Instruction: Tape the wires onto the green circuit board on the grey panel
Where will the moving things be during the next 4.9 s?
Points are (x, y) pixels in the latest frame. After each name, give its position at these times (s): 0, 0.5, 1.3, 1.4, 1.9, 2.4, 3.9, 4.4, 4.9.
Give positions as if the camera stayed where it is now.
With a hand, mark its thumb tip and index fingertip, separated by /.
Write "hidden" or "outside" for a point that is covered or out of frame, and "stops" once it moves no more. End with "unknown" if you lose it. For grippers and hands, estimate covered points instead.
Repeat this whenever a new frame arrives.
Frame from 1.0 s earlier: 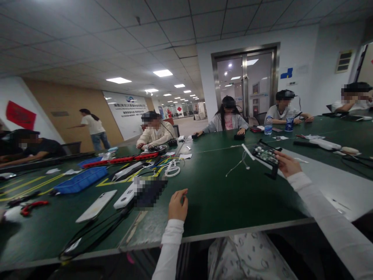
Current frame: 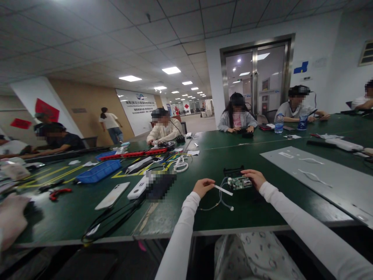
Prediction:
green circuit board in black frame with wires: (240, 183) (241, 183) (241, 183) (241, 184) (241, 184) (240, 184) (238, 183) (236, 176) (232, 171)
grey metal panel: (323, 177) (323, 177) (323, 177) (323, 177) (323, 177) (323, 177) hidden hidden (281, 180)
white tape strip: (224, 190) (224, 190) (193, 173) (188, 176) (186, 182) stops
left hand: (214, 185)/(215, 182) (214, 186)/(215, 186) (187, 179)/(188, 177) (183, 183)/(183, 181) (184, 192)/(183, 190) (201, 184)/(197, 177) (235, 193)/(230, 167) (231, 184)/(224, 164) (226, 180)/(220, 163)

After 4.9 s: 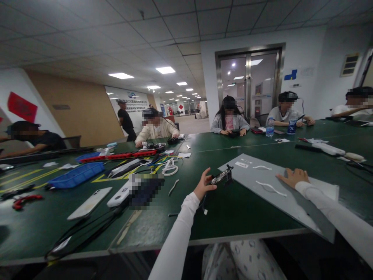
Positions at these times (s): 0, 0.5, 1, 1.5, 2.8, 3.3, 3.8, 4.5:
green circuit board in black frame with wires: (222, 177) (219, 176) (218, 178) (215, 173) (217, 183) (219, 185) (226, 189) (236, 196)
grey metal panel: (272, 185) (256, 190) (243, 207) (241, 211) (227, 206) stops
white tape strip: (262, 167) (262, 167) (262, 167) (262, 167) hidden hidden hidden (217, 183)
white tape strip: (270, 188) (270, 188) (270, 188) (270, 188) (234, 206) (235, 209) (254, 185) (247, 165)
left hand: (215, 187)/(210, 168) (214, 187)/(209, 167) (212, 189)/(208, 169) (208, 185)/(205, 167) (212, 197)/(203, 173) (214, 199)/(204, 173) unknown
right hand: (279, 175)/(288, 171) (260, 179)/(267, 171) (247, 194)/(250, 180) (267, 261)/(251, 231) (244, 208)/(240, 204) (244, 207)/(244, 207) (251, 173)/(250, 173) (255, 168)/(254, 168)

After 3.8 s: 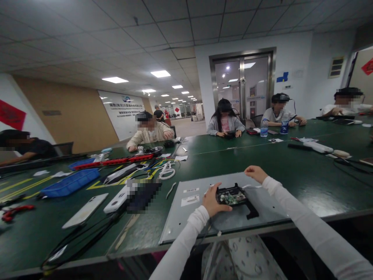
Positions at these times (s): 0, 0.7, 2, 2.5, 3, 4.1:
green circuit board in black frame with wires: (223, 191) (233, 197) (232, 199) (226, 191) (224, 191) (230, 188)
white tape strip: hidden (216, 184) (195, 174) (195, 175) (195, 175) (177, 172)
white tape strip: (251, 185) (244, 166) (228, 171) (227, 167) (231, 169) (190, 184)
right hand: (246, 173)/(246, 174) (250, 169)/(249, 169) (239, 210)/(233, 178) (236, 199)/(233, 174) (236, 194)/(236, 174) (195, 191)/(194, 188)

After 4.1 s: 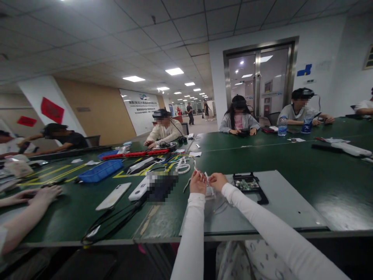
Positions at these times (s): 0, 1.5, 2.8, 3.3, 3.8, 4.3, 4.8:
white tape strip: (195, 165) hidden (211, 176) stops
white tape strip: (206, 177) (227, 170) (233, 188) (234, 191) (235, 196) stops
left hand: (199, 173)/(197, 171) (223, 178)/(222, 174) (226, 183)/(226, 179) (227, 187)/(228, 182) (225, 189)/(229, 186) stops
right hand: (211, 184)/(210, 182) (244, 187)/(242, 170) (241, 197)/(237, 197) (241, 198)/(238, 199) (239, 200)/(237, 202) (239, 202)/(239, 205) (240, 204)/(238, 206)

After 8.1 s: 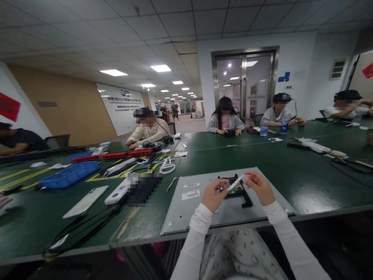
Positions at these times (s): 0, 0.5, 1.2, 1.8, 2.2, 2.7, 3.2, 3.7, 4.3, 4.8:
white tape strip: (235, 183) (247, 193) stops
left hand: (226, 190)/(229, 182) (241, 198)/(244, 190) (234, 196)/(240, 191) (237, 198)/(241, 197) (238, 200)/(243, 200) (238, 201)/(244, 199) (238, 201)/(243, 199) (234, 199)/(240, 197) (233, 200)/(240, 192) (231, 199)/(237, 192)
right hand: (247, 180)/(245, 174) (255, 187)/(254, 185) (258, 189)/(256, 188) (257, 192)/(255, 190) (256, 193)/(254, 191) (255, 193)/(253, 191) (255, 193)/(253, 192) (258, 193)/(253, 190) (261, 194)/(253, 188) (263, 192)/(259, 188)

